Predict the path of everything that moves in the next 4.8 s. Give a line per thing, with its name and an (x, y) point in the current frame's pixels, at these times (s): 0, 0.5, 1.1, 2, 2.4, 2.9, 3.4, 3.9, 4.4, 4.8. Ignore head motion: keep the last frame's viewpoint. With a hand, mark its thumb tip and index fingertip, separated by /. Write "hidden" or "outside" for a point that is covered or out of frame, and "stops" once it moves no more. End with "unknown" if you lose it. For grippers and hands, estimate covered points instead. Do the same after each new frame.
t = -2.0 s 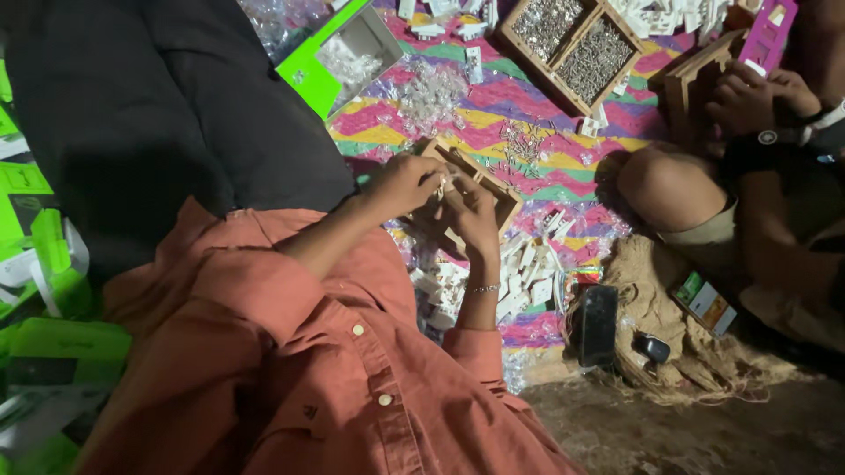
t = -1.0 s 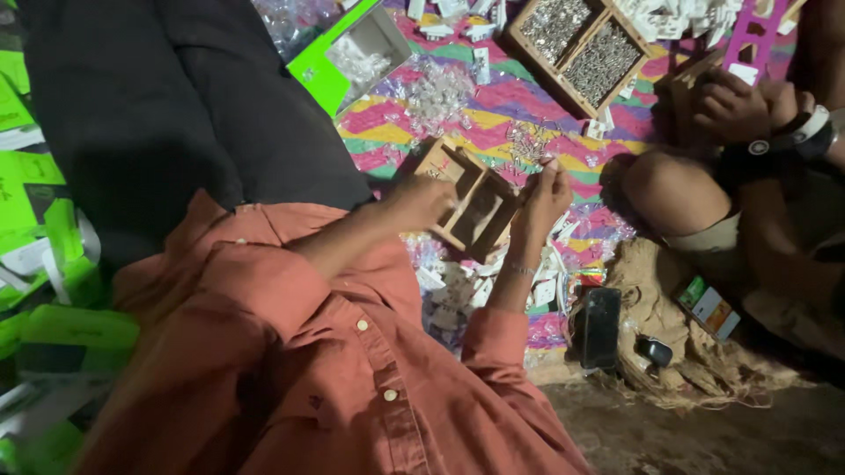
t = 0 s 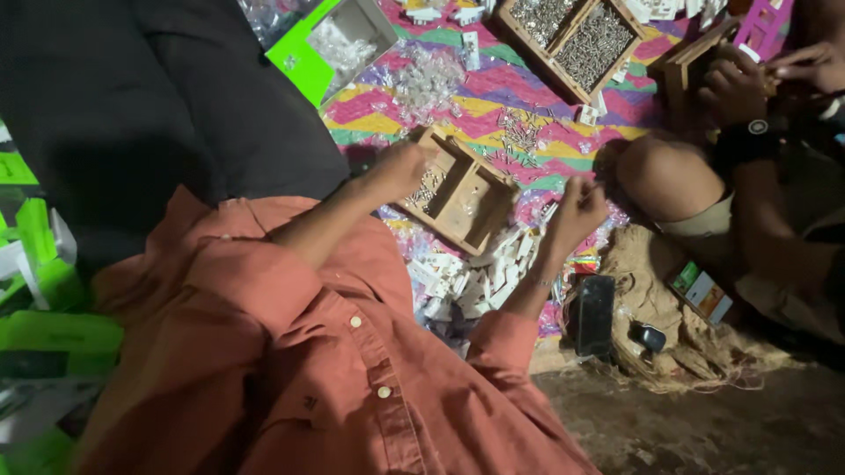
left hand: (424, 167)/(435, 160) (405, 175)/(413, 174) (402, 177)/(415, 172) (380, 152)/(386, 137) (384, 144)/(386, 142) (388, 158)/(393, 149) (389, 150)/(390, 148) (415, 171)/(409, 172) (416, 170)/(415, 179) (421, 169)/(422, 176)
right hand: (573, 181)/(567, 186) (542, 187)/(541, 183) (516, 187)/(514, 182) (570, 199)/(543, 193) (445, 177)/(448, 167) (426, 176)/(426, 169) (425, 175)/(422, 169) (418, 176)/(417, 170) (427, 179)/(429, 173) (433, 179)/(436, 176)

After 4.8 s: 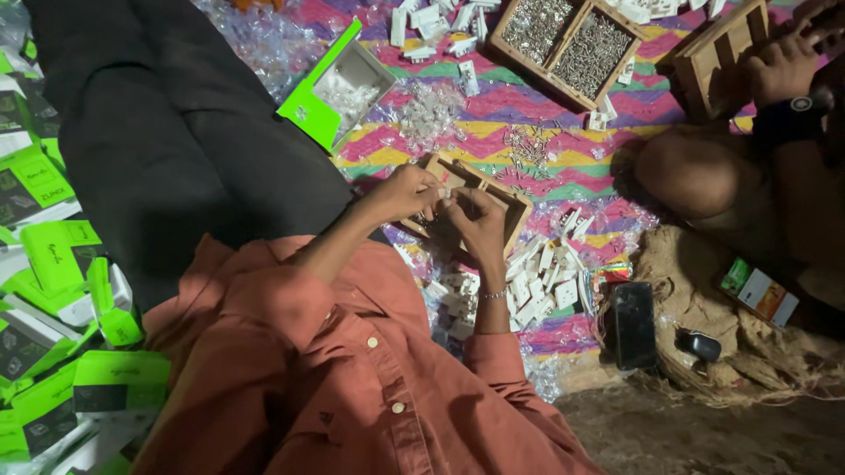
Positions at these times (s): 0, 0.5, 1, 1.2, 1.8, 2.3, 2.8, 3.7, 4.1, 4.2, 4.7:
small clear plastic packet: (444, 194) (444, 200) (453, 206) (460, 208) (459, 197) (446, 175) (465, 186) (461, 193) (468, 197) (468, 193) (484, 175)
small yellow-handled tool: hidden hidden (469, 248) hidden hidden hidden hidden hidden (590, 135) hidden hidden
left hand: (438, 194)/(441, 201) (442, 199)/(439, 205) (448, 206)/(455, 200) (451, 212)/(455, 203) (456, 201)/(452, 195) (451, 174)/(453, 173) (460, 190)/(455, 187) (462, 190)/(454, 189) (471, 205)/(474, 204) (468, 195)/(473, 191) (472, 182)/(476, 175)
right hand: (451, 202)/(453, 198) (453, 202)/(451, 201) (458, 210)/(455, 218) (461, 210)/(464, 220) (458, 199)/(460, 200) (494, 178)/(483, 181) (473, 186)/(467, 193) (464, 193)/(457, 190) (595, 146)/(578, 156) (563, 166)/(549, 176) (484, 179)/(477, 181)

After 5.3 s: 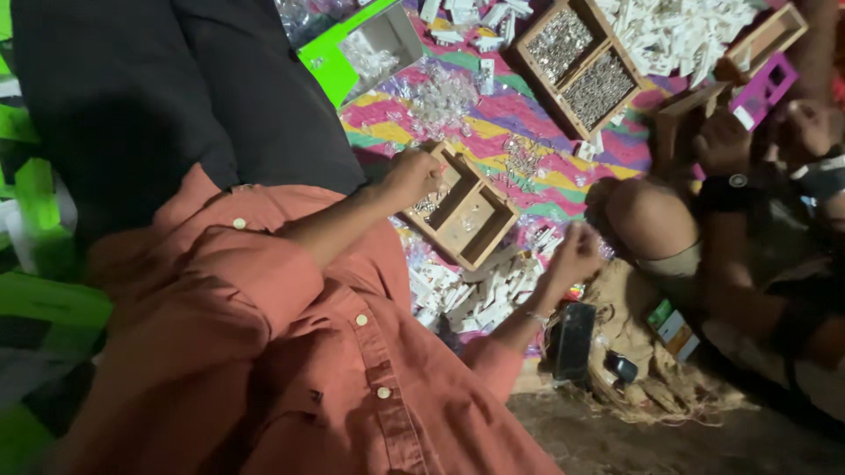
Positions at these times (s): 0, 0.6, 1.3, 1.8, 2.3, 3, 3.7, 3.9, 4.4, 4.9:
small clear plastic packet: hidden hidden hidden hidden (413, 132) (455, 184) (455, 178) (460, 181) (449, 179) (460, 181)
left hand: (440, 181)/(436, 181) (411, 191)/(422, 182) (387, 153)/(395, 131) (386, 146)/(389, 134) (413, 143)/(417, 133) (446, 185)/(447, 181) (451, 183)/(452, 179) (453, 183)/(448, 183) (452, 175)/(444, 184) (447, 181)/(450, 178)
right hand: (577, 220)/(569, 225) (530, 195)/(530, 189) (502, 204)/(498, 205) (490, 200)/(488, 199) (477, 197)/(474, 195) (468, 180)/(456, 194) (462, 181)/(455, 187) (467, 180)/(455, 194) (450, 182)/(455, 177) (477, 182)/(466, 184)

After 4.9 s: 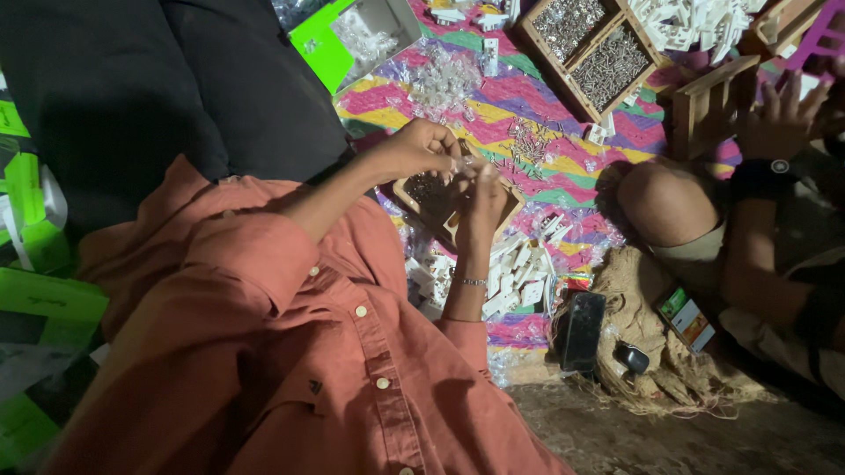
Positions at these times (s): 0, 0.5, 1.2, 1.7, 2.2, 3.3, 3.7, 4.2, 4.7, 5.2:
small clear plastic packet: (465, 168) (454, 150) (457, 175) hidden hidden hidden hidden hidden hidden hidden
left hand: (451, 167)/(455, 164) (446, 156)/(446, 151) (448, 174)/(446, 174) (425, 174)/(428, 173) (478, 243)/(480, 238) (427, 184)/(436, 186) (420, 184)/(437, 177) (420, 176)/(430, 175) (417, 152)/(410, 149) (434, 182)/(430, 178)
right hand: (482, 168)/(470, 171) (484, 170)/(469, 150) (454, 175)/(442, 174) (443, 173)/(442, 161) (627, 153)/(611, 165) (474, 186)/(487, 180) (419, 220)/(439, 212) (397, 214)/(404, 205) (375, 200)/(376, 187) (437, 182)/(440, 174)

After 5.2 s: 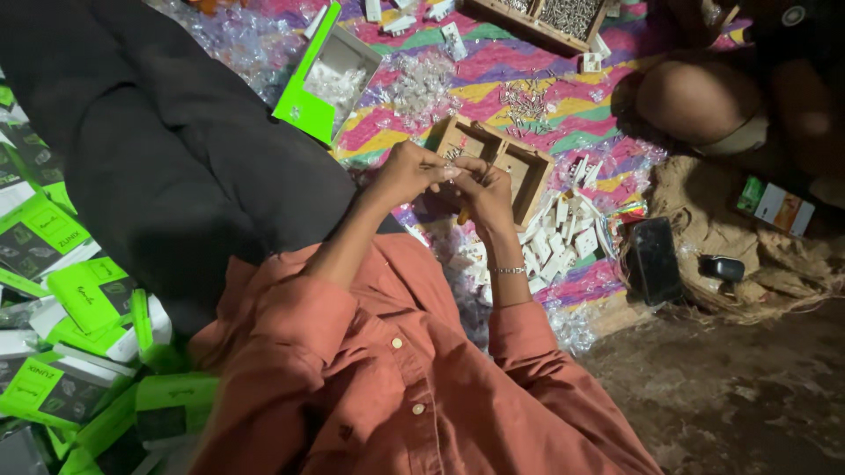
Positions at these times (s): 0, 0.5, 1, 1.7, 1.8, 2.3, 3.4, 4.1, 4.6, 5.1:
left hand: (452, 175)/(447, 173) (445, 169)/(442, 169) (441, 178)/(438, 176) (439, 163)/(442, 157) (437, 168)/(444, 161) (441, 162)/(445, 159) (444, 163)/(435, 168) (446, 161)/(456, 156) (446, 171)/(452, 172) (434, 171)/(451, 166)
right hand: (455, 174)/(455, 166) (452, 163)/(447, 171) (454, 177)/(462, 177) (451, 178)/(447, 153) (447, 178)/(439, 154) (448, 161)/(439, 156) (450, 147)/(448, 156) (593, 161)/(604, 159) (581, 178)/(595, 177) (570, 182)/(586, 183)

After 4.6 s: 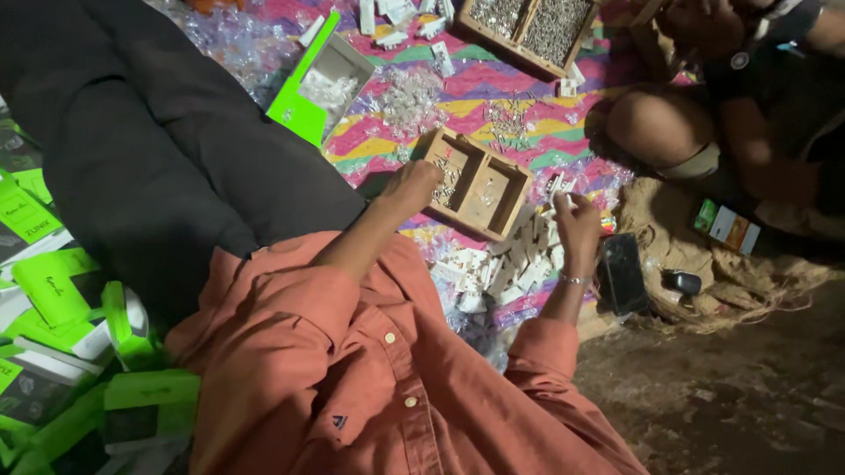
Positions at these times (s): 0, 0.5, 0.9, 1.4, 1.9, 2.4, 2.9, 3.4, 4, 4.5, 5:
small yellow-handled tool: hidden hidden hidden hidden hidden (578, 205) hidden hidden (437, 215) (441, 221) (446, 228)
left hand: (428, 183)/(435, 184) (417, 182)/(434, 178) (430, 187)/(444, 184) (418, 187)/(432, 190) (429, 182)/(436, 179) (425, 183)/(430, 180) (424, 177)/(424, 179) (390, 173)/(393, 142) (393, 166)/(396, 150) (426, 186)/(422, 180) (436, 185)/(435, 175)
right hand: (555, 195)/(568, 195) (546, 198)/(560, 200) (563, 196)/(572, 201) (585, 202)/(595, 201) (576, 200)/(584, 201) (568, 201)/(574, 203) (558, 195)/(554, 199) (550, 169)/(570, 164) (422, 224)/(432, 209) (440, 179)/(438, 169) (447, 176)/(448, 189)

